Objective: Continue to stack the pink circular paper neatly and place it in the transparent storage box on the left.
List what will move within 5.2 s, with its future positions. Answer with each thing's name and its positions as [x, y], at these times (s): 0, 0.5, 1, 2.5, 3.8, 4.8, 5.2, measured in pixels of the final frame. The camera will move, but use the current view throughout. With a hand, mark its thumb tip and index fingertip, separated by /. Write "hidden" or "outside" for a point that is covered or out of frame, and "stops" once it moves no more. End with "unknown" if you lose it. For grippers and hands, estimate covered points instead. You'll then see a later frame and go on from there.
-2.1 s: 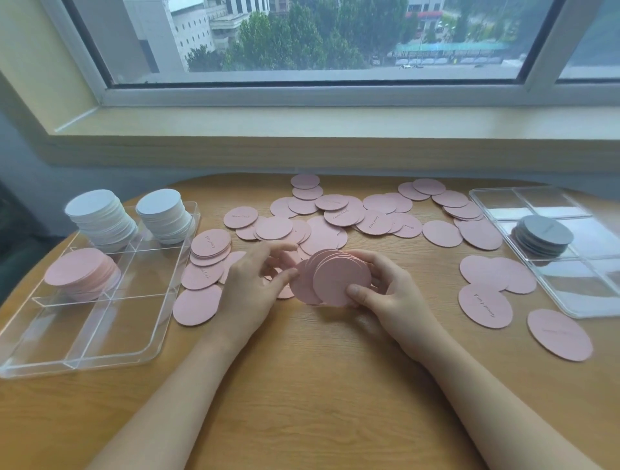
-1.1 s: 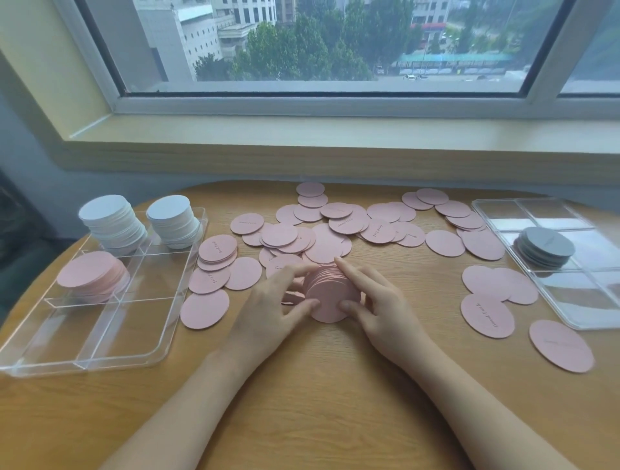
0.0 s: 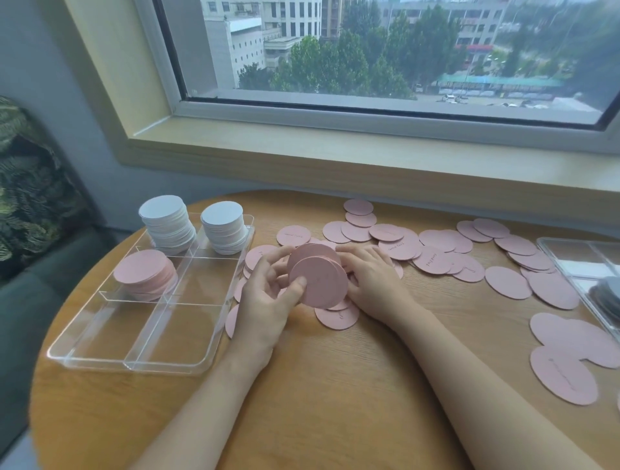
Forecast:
stack of pink paper circles: [318, 278] [327, 282] [340, 288] [342, 289] [308, 268] [343, 292] [318, 275]
left hand: [303, 280]/[293, 250] [312, 286]/[305, 254] [326, 290]/[318, 258] [332, 295]/[324, 252] [302, 278]/[298, 258] [329, 303]/[326, 274] [313, 288]/[298, 262]
right hand: [339, 271]/[329, 260] [383, 253]/[372, 252] [350, 312]/[357, 271] [356, 304]/[355, 260] [334, 328]/[340, 301] [371, 292]/[358, 280] [343, 344]/[338, 303]

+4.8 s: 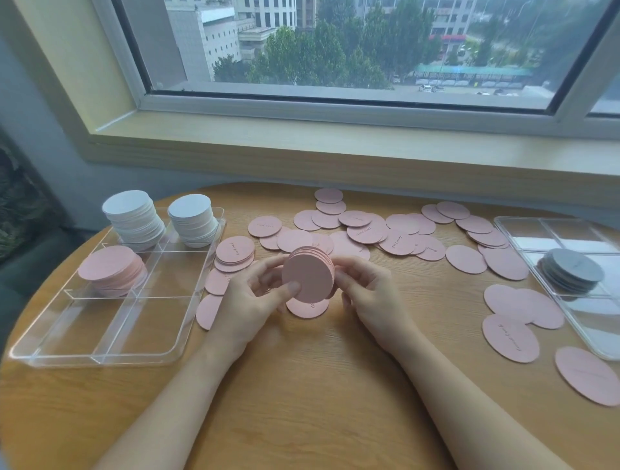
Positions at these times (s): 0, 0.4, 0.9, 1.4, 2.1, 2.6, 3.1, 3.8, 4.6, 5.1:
stack of pink paper circles: [309, 275] [285, 260] [285, 258] [306, 270] [305, 273] [307, 279] stops
pink paper circle: [308, 307] [305, 301] [328, 286] [336, 272] hidden hidden hidden hidden hidden hidden
left hand: [296, 286]/[293, 259] [279, 272]/[265, 249] [282, 270]/[267, 248] [299, 279]/[288, 260] [297, 283]/[291, 260] [303, 291]/[298, 249] [308, 294]/[299, 252] [303, 287]/[296, 250] stops
right hand: [336, 273]/[322, 262] [311, 325]/[307, 286] [347, 267]/[342, 277] [349, 265]/[340, 258] [319, 294]/[322, 250] [326, 293]/[321, 250] [326, 291]/[321, 251] [331, 273]/[325, 246] [345, 281]/[344, 273] [373, 250]/[369, 251]

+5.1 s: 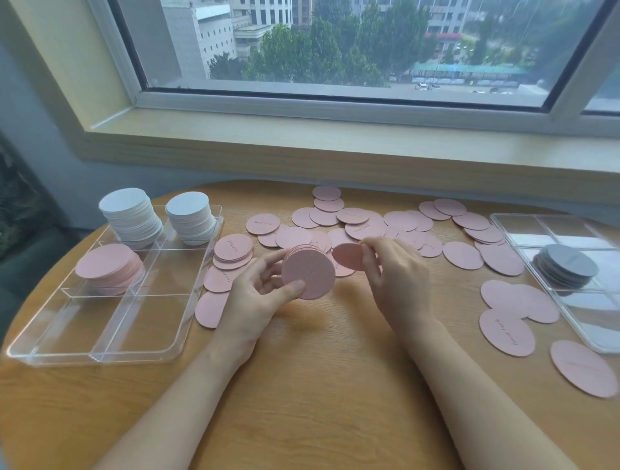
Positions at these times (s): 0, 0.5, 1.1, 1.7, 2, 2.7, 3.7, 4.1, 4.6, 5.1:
stack of pink paper circles: [308, 272] [313, 273] [309, 271] [305, 268] [304, 268] [292, 260] [318, 276] [310, 270] [302, 265] [314, 273]
pink paper circle: [350, 256] [342, 269] hidden hidden hidden hidden hidden hidden hidden hidden
left hand: [305, 286]/[293, 251] [308, 287]/[297, 254] [301, 282]/[296, 253] [295, 278]/[294, 250] [298, 277]/[292, 248] [286, 267]/[277, 247] [308, 288]/[301, 256] [304, 279]/[295, 251] [296, 275]/[289, 248] [305, 286]/[305, 258]
right hand: [371, 246]/[368, 248] [352, 257]/[344, 258] [338, 262]/[323, 259] [320, 274]/[314, 251] [317, 270]/[310, 255] [340, 278]/[344, 255] [347, 259]/[336, 255] [339, 269]/[325, 259] [343, 279]/[346, 264] [366, 251]/[357, 251]

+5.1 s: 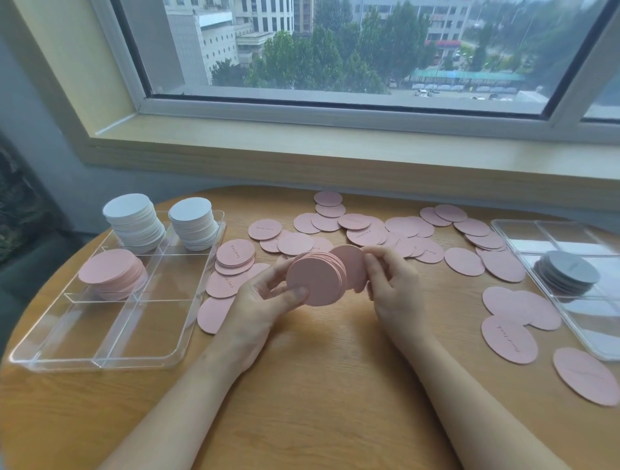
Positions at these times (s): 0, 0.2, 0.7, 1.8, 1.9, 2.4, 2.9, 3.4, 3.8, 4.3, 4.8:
stack of pink paper circles: [316, 279] [316, 279] [309, 275] [304, 270] [306, 271] [284, 259] [277, 256] [301, 266] [306, 270] [299, 266] [300, 267]
pink paper circle: hidden hidden hidden hidden hidden hidden [321, 260] [345, 265] hidden hidden hidden
left hand: [307, 292]/[307, 264] [308, 290]/[302, 262] [304, 284]/[293, 256] [296, 274]/[292, 257] [295, 276]/[294, 258] [276, 264]/[268, 247] [268, 262]/[260, 246] [295, 273]/[283, 250] [295, 277]/[291, 257] [288, 272]/[283, 253] [288, 273]/[287, 252]
right hand: [368, 258]/[358, 257] [352, 264]/[341, 262] [340, 277]/[334, 258] [347, 259]/[335, 260] [340, 260]/[325, 258] [314, 268]/[317, 238] [326, 269]/[336, 265] [361, 253]/[352, 257] [340, 265]/[327, 256] [333, 285]/[333, 261] [352, 257]/[352, 260]

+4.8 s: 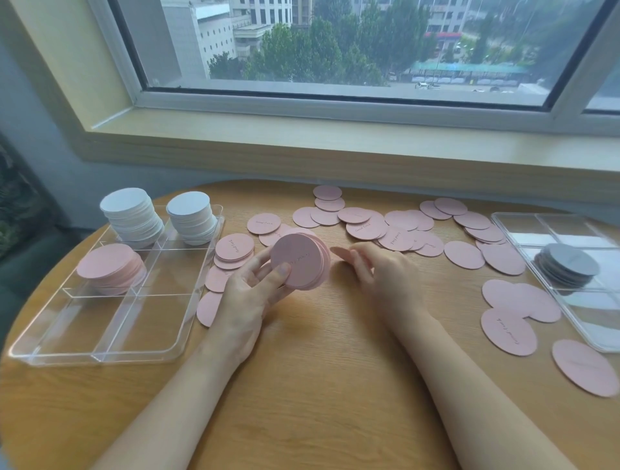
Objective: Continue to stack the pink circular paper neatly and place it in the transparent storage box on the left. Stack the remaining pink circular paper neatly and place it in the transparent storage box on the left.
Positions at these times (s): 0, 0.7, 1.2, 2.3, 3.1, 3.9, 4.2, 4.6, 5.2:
stack of pink paper circles: [299, 261] [310, 267] [322, 280] [235, 271] [168, 257] [176, 261] stops
left hand: [287, 267]/[286, 246] [304, 274]/[289, 248] [311, 292]/[302, 247] [220, 273]/[214, 248] [154, 276]/[148, 253] [169, 279]/[160, 245] [163, 279]/[160, 245] [165, 278]/[163, 256] [165, 277]/[150, 255]
right hand: [351, 251]/[351, 253] [347, 258]/[334, 244] [329, 301]/[331, 246] [248, 285]/[252, 252] [182, 254]/[181, 239] [180, 276]/[183, 251] [185, 273]/[186, 248] [179, 277]/[188, 252] [182, 273]/[191, 246]

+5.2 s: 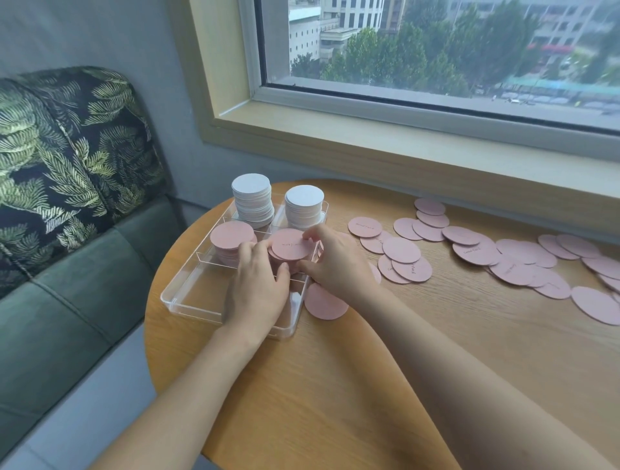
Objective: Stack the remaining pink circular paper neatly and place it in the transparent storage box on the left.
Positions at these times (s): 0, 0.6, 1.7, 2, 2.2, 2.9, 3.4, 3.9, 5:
pink paper circle: hidden hidden [408, 323] [449, 304] [464, 298] [485, 293] [485, 289] [472, 295] [468, 302]
pink paper circle: [401, 250] [401, 250] [401, 250] [401, 250] [401, 250] [403, 271] [437, 290] [451, 298] [445, 305]
left hand: [283, 261]/[272, 238] [281, 261]/[265, 232] [379, 319]/[390, 308] [394, 300]/[394, 275] [412, 290]/[409, 259] [416, 289]/[412, 276] [438, 272]/[442, 275] [443, 272]/[444, 266] [449, 275]/[438, 280]
right hand: [296, 261]/[306, 237] [290, 260]/[307, 228] [407, 343]/[418, 327] [470, 303]/[464, 307] [490, 299]/[486, 294] [509, 302]/[512, 294] [505, 301]/[510, 291] [470, 303]/[475, 284] [473, 301]/[466, 285]

